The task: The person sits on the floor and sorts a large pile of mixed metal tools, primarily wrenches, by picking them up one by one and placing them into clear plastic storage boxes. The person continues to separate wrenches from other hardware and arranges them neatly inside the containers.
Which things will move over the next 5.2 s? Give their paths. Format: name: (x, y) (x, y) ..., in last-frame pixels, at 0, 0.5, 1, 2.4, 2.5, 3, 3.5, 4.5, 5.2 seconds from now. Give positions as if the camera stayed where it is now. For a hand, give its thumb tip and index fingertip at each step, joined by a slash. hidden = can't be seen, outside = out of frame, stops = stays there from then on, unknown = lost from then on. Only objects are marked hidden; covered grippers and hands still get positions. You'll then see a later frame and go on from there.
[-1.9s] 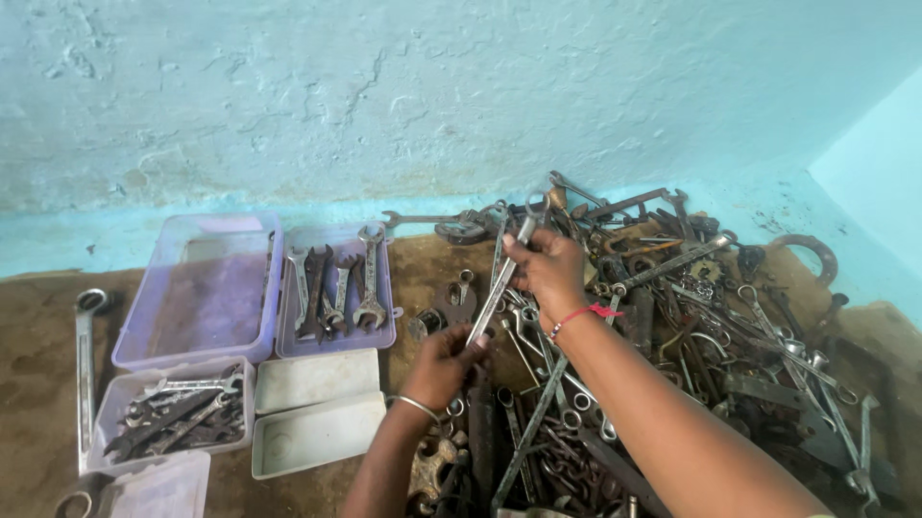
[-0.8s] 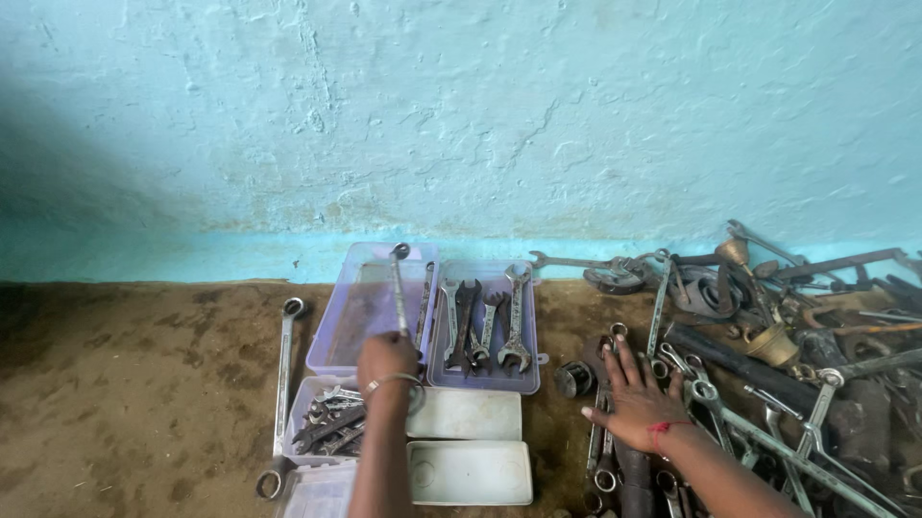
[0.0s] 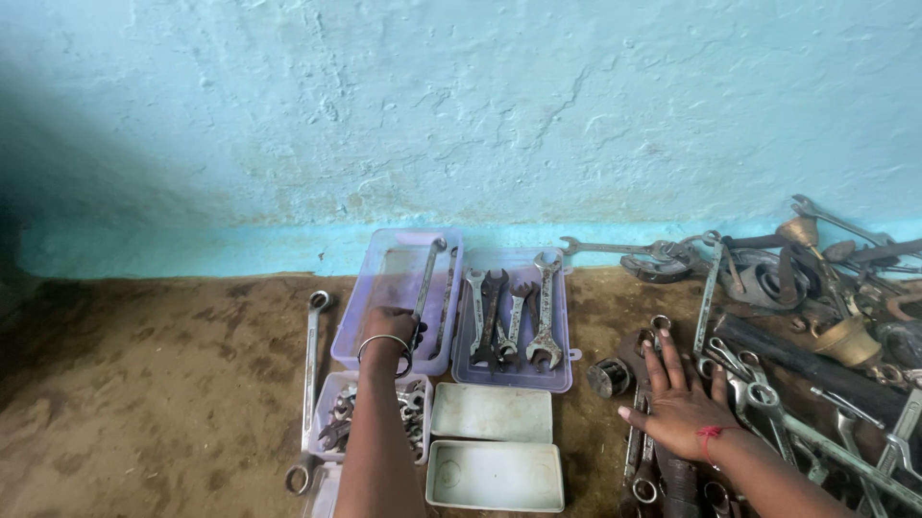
silver double ring wrench: (424, 294) (277, 356) (305, 385) stops
long silver ring wrench: (838, 455) (838, 455) (838, 455) (764, 380) (708, 370) (678, 359) (471, 305) (445, 288) (317, 303)
left hand: (413, 318)/(416, 322) (269, 379)/(265, 379) (357, 356)/(341, 346) (720, 492)/(699, 426) (756, 486)/(733, 426) (678, 421)/(645, 411) (470, 342)/(451, 325) (437, 321)/(430, 311) (317, 325)/(306, 312)
right hand: (625, 409)/(648, 343) (619, 408)/(645, 343) (620, 407)/(646, 339) (806, 444)/(805, 400) (749, 412)/(742, 375) (683, 385)/(669, 353) (665, 410)/(685, 359) (649, 405)/(679, 355) (644, 407)/(675, 357)

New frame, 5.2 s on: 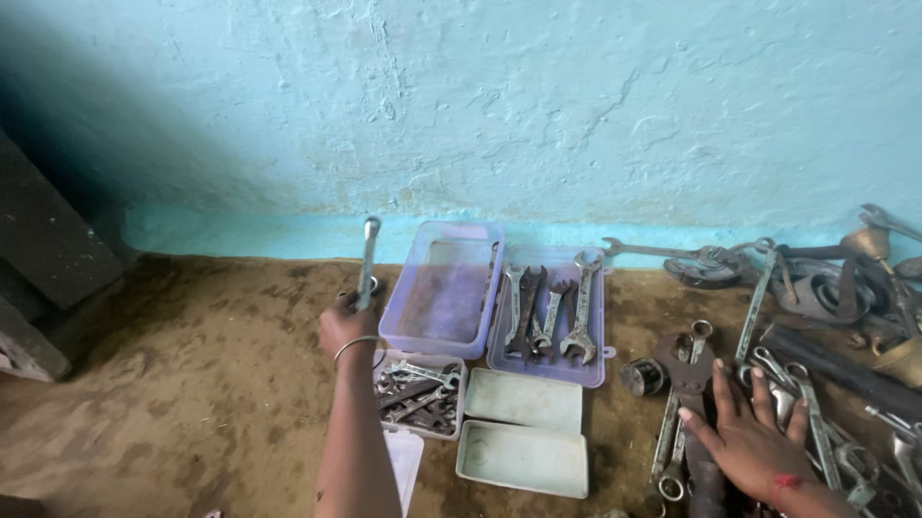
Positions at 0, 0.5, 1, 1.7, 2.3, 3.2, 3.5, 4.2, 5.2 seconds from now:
long silver ring wrench: (364, 285) (326, 355) (325, 384) stops
dull grey ring wrench: outside outside outside outside (797, 351) (325, 347) (340, 399) stops
medium steel ring wrench: hidden hidden hidden hidden hidden hidden hidden outside (635, 319)
left hand: (364, 306)/(355, 294) (344, 374)/(335, 370) (563, 329)/(571, 297) (775, 500)/(737, 483) (750, 348)/(733, 333) (337, 368)/(333, 347) (393, 356)/(390, 338) (755, 475)/(729, 460) (603, 351)/(604, 338)
right hand: (686, 416)/(725, 367) (691, 417)/(730, 363) (861, 441)/(889, 384) (916, 504)/(913, 467) (774, 443)/(790, 403) (548, 410)/(568, 363) (575, 408)/(590, 358) (883, 476)/(908, 438) (744, 428)/(790, 370)

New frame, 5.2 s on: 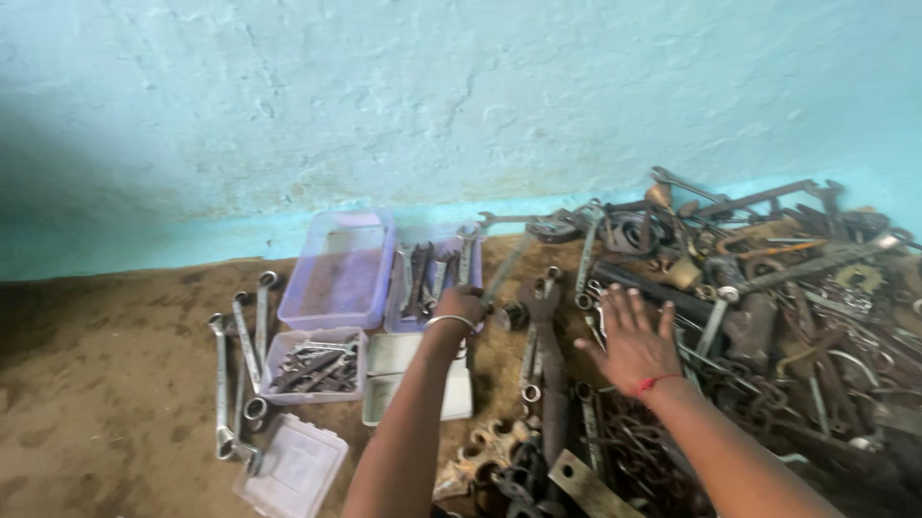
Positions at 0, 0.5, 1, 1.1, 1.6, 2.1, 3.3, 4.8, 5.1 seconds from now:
medium steel ring wrench: (503, 273) (332, 258) (378, 262) (379, 263) (377, 271) (374, 267) (375, 256) stops
dark slim ring wrench: hidden hidden hidden hidden hidden hidden (524, 340) (409, 325) (395, 271)
left hand: (483, 306)/(485, 296) (342, 289)/(331, 289) (381, 285)/(378, 282) (375, 289)/(376, 284) (374, 293)/(369, 296) (361, 289)/(362, 286) (530, 363)/(514, 348) (425, 332)/(426, 328) (376, 310)/(381, 299)
right hand: (580, 339)/(608, 291) (478, 319)/(481, 280) (485, 316)/(502, 279) (488, 316)/(503, 279) (487, 317)/(500, 281) (488, 317)/(501, 279) (661, 366)/(690, 324) (663, 369)/(689, 327) (583, 345)/(603, 297)

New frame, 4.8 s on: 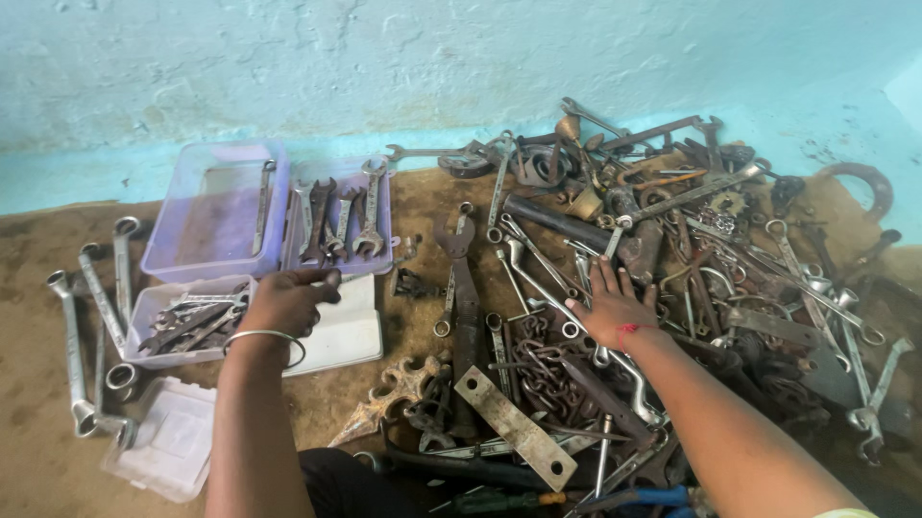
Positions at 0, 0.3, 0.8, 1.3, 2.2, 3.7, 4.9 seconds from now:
dark slim ring wrench: (314, 276) (292, 216) (249, 196) (260, 180) (253, 198) (260, 207) (254, 202)
left hand: (333, 283)/(334, 279) (272, 261)/(278, 249) (228, 233)/(232, 215) (265, 208)/(259, 197) (250, 235)/(250, 233) (256, 247)/(247, 248) (244, 228)/(240, 229)
right hand: (572, 302)/(594, 263) (500, 285)/(518, 237) (428, 298)/(440, 264) (428, 298)/(440, 268) (428, 295)/(441, 260) stops

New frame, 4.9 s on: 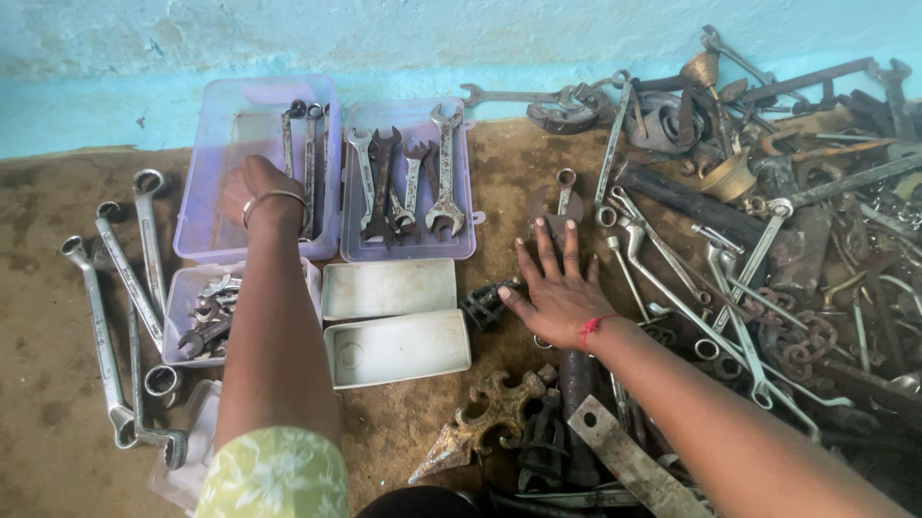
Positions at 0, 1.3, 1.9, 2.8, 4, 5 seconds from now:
dark slim ring wrench: (287, 151) (302, 180) stops
slim steel ring wrench: (563, 199) (563, 199) (541, 288) (469, 313) (261, 159) (279, 155)
left hand: (276, 185)/(271, 185) (554, 353)/(543, 322) (535, 321)/(516, 302) (349, 241)/(344, 215) (253, 171)/(268, 179) (278, 173)/(269, 164)
right hand: (503, 293)/(522, 243) (771, 379)/(792, 317) (758, 378)/(788, 314) (519, 368)/(519, 389) (539, 244)/(559, 197) (533, 240)/(555, 195)

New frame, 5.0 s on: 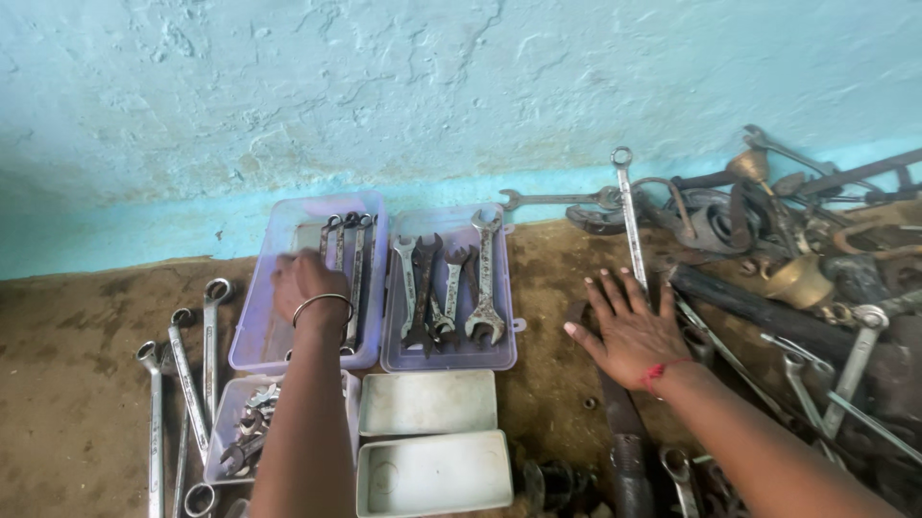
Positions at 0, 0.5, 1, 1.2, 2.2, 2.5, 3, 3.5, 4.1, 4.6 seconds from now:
small shiny ring wrench: hidden hidden hidden hidden hidden hidden hidden (585, 400) (326, 282) (349, 261)
left hand: (324, 270)/(317, 262) (548, 426)/(548, 401) (552, 509)/(535, 452) outside/(576, 487) outside outside/(584, 496) (592, 497)/(589, 460) (610, 438)/(631, 423) (317, 319)/(320, 306) (346, 287)/(340, 269)
right hand: (571, 327)/(593, 278) (605, 417)/(616, 355) outside/(714, 515) outside outside outside (832, 506)/(852, 504) outside/(665, 503) (593, 370)/(624, 289) (616, 378)/(668, 288)

